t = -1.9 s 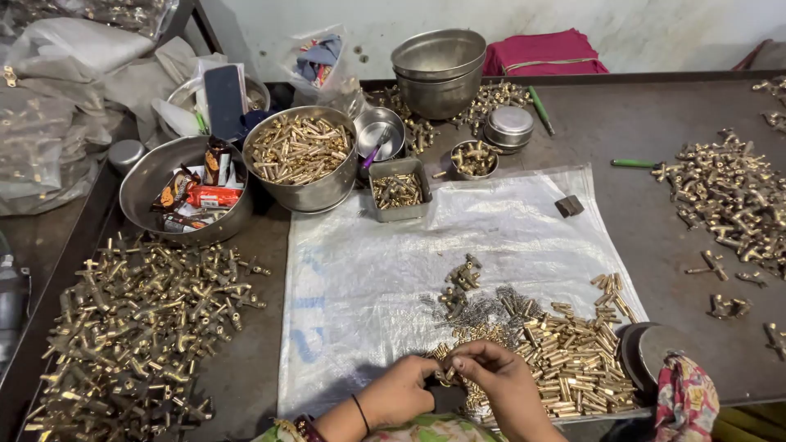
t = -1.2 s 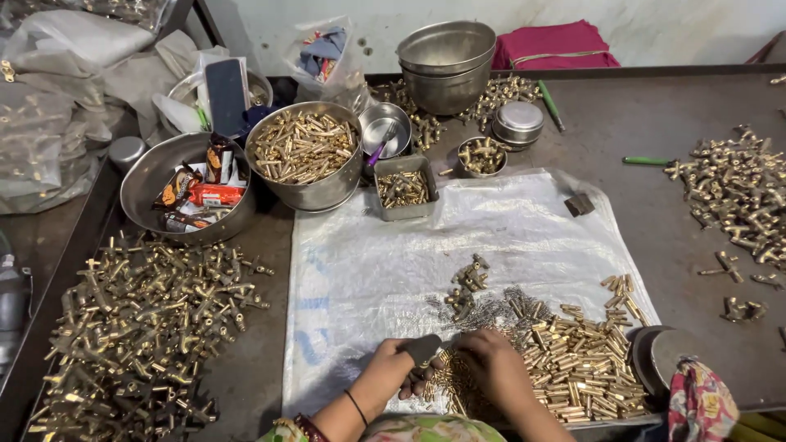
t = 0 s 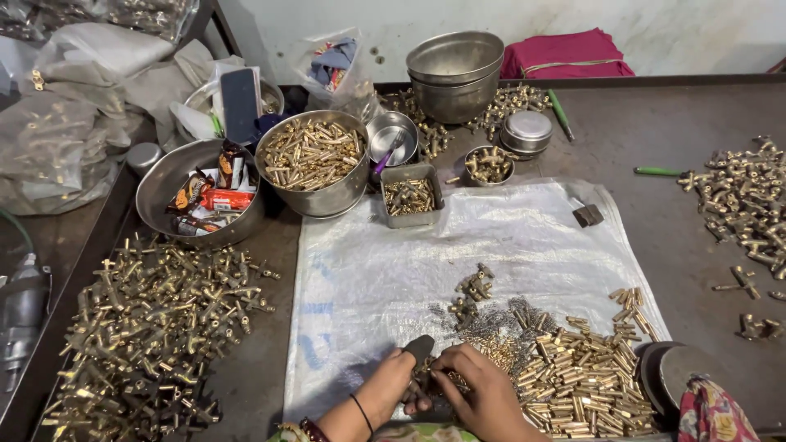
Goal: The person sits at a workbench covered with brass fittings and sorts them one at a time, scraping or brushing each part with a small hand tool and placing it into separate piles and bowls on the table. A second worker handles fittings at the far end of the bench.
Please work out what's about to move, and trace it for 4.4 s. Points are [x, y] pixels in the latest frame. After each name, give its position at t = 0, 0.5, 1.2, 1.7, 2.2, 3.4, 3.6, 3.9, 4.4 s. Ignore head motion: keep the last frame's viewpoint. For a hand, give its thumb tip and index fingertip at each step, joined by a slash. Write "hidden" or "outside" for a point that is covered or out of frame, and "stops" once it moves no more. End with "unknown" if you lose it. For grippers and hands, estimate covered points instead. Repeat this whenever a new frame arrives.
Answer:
handful of brass fittings: [419, 382] [436, 397] [427, 368] [427, 355] [422, 353] [416, 358] [435, 365] [458, 388] [458, 406]
left hand: [424, 345]/[434, 367] [447, 354]/[452, 380] [436, 342]/[437, 368] [428, 368]/[442, 360] [425, 365]/[436, 358] [429, 371]/[432, 368] [452, 382]/[458, 376] [472, 410]/[476, 395] [469, 431]/[477, 414]
right hand: [438, 375]/[441, 367] [458, 390]/[459, 378] [475, 321]/[480, 309] [495, 310]/[498, 303] [482, 318]/[483, 296] [562, 325]/[568, 316] [498, 355]/[490, 335] [479, 379]/[477, 370] [475, 403]/[479, 391]

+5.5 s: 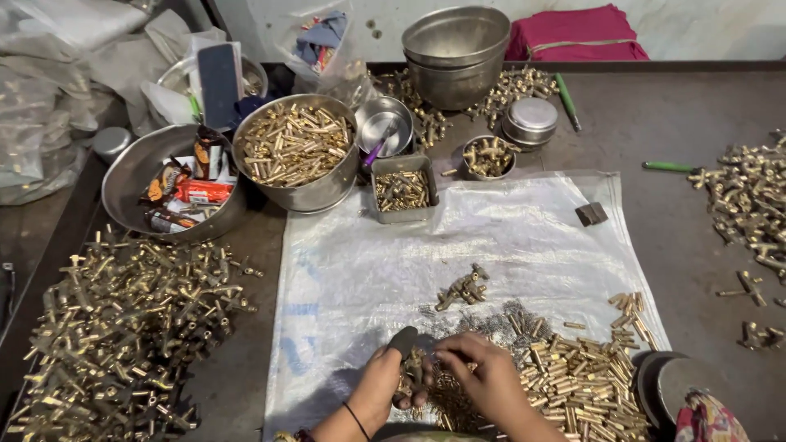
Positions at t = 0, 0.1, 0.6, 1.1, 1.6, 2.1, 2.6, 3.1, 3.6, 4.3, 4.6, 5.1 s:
handful of brass fittings: [410, 373] [415, 375] [424, 408] [434, 402] [422, 396] [416, 383] [416, 375] [415, 378] [425, 377] [417, 366] [421, 368] [449, 394]
left hand: [408, 333]/[425, 365] [407, 342]/[423, 360] [432, 363]/[445, 386] [436, 378]/[452, 390] [428, 369]/[442, 364] [431, 365]/[437, 359] [426, 362]/[436, 357] [424, 368]/[437, 356] [445, 373]/[451, 375] [435, 368]/[443, 365] [439, 370]/[443, 370] [449, 412]/[462, 394]
right hand: [444, 360]/[440, 346] [438, 371]/[436, 359] [447, 400]/[449, 390] [482, 305]/[479, 280] [494, 314]/[493, 301] [482, 309]/[477, 296] [472, 309]/[470, 304] [473, 322]/[478, 311] [477, 315]/[477, 305] [486, 326]/[488, 311] [490, 362]/[496, 356] [465, 397]/[464, 388]

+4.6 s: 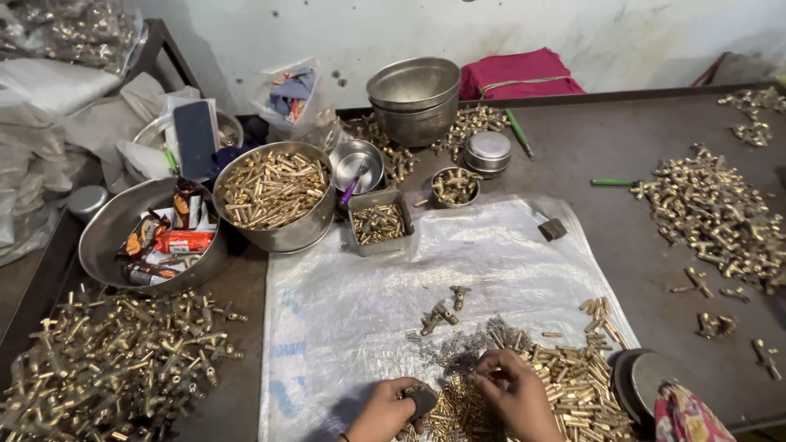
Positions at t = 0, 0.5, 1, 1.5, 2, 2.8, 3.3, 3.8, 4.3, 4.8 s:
handful of brass fittings: [410, 395] [440, 417] [432, 401] [429, 408] [423, 418] [434, 425] [413, 433] [400, 421] [403, 411] [407, 433]
left hand: [428, 395]/[432, 395] [443, 437]/[454, 416] [447, 420]/[455, 407] [448, 421]/[450, 414] [439, 430]/[445, 422] outside/[450, 428] [422, 399]/[434, 418] [402, 385]/[418, 405] [398, 376]/[415, 398] [408, 389]/[424, 405]
right hand: [475, 379]/[481, 373] [455, 416]/[453, 407] [495, 359]/[493, 348] [546, 346]/[549, 327] [550, 335]/[552, 325] [452, 422]/[445, 406] [480, 374]/[473, 362] [447, 390]/[433, 377] [432, 412]/[428, 397] [429, 424]/[432, 412]

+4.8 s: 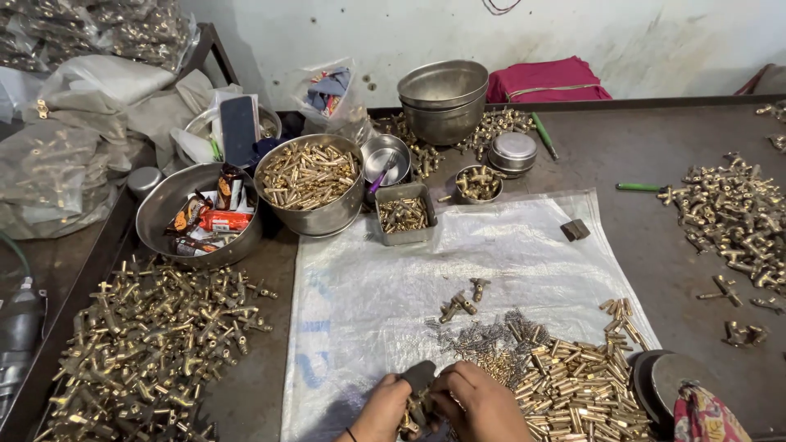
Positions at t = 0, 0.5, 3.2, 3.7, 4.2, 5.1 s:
brass valve fitting: hidden hidden hidden hidden [456, 376] [445, 428]
left hand: [421, 371]/[435, 388] [261, 339]/[256, 325] unknown
right hand: [439, 402]/[442, 391] [508, 395]/[512, 389] [561, 348]/[561, 336] unknown

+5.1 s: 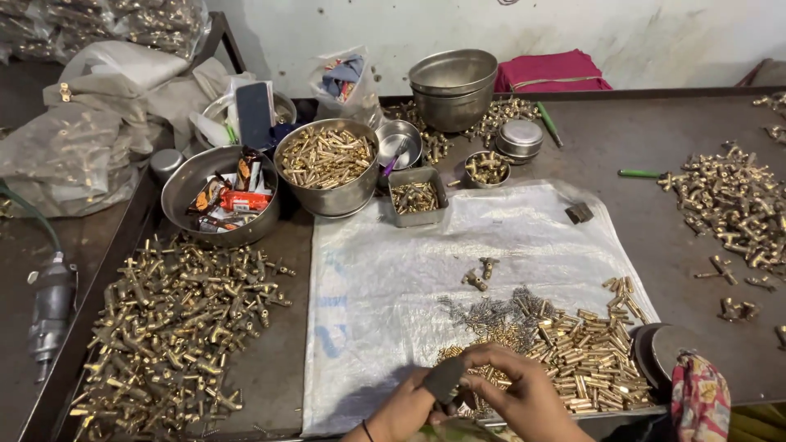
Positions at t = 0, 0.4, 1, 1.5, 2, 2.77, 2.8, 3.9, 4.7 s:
brass valve fitting: [452, 395] [429, 369] [414, 329] [421, 345] [424, 359] hidden hidden hidden hidden
brass valve fitting: [475, 281] [475, 281] [475, 281] [475, 281] [475, 281] [411, 323] [411, 323] [425, 343] [426, 342]
left hand: [457, 380]/[461, 395] [434, 340]/[443, 364] [414, 297]/[425, 336] [422, 316]/[433, 337] [428, 324]/[440, 346] [423, 326]/[425, 313] [422, 324]/[425, 313] [431, 360]/[437, 352] [443, 355]/[448, 344]
right hand: [467, 385]/[458, 365] [492, 334]/[488, 327] [471, 336]/[467, 323] [440, 341]/[439, 326] [458, 314]/[458, 309] [451, 305]/[450, 294] [453, 306]/[452, 296] [442, 337]/[439, 328] [526, 311]/[529, 303]

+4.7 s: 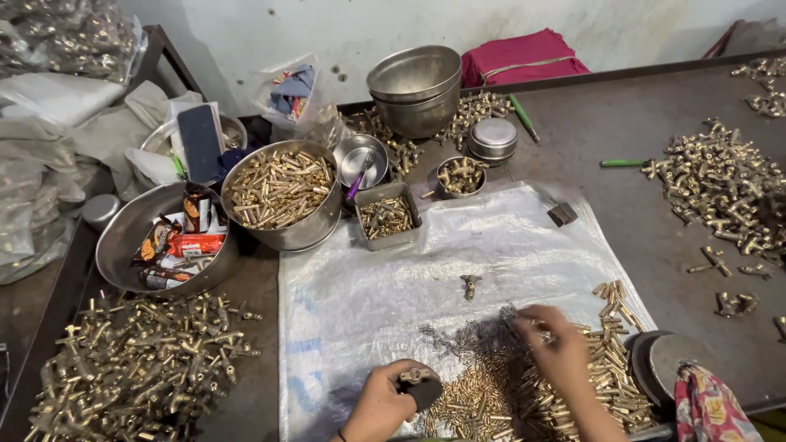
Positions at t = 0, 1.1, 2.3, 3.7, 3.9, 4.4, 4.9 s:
brass valve fitting: [414, 376] [426, 399] [397, 414] [416, 412] [415, 406] [404, 383] [403, 394]
left hand: [433, 394]/[438, 380] [429, 425]/[430, 391] [395, 372]/[415, 402] [417, 373]/[433, 386] [419, 364]/[430, 383] [412, 353]/[422, 360] [409, 355]/[423, 360]
right hand: [516, 331]/[519, 320] [464, 379]/[452, 367] [447, 377]/[441, 372] [434, 405]/[436, 393] [454, 326]/[455, 319] [459, 298]/[459, 290] [462, 294]/[460, 286]

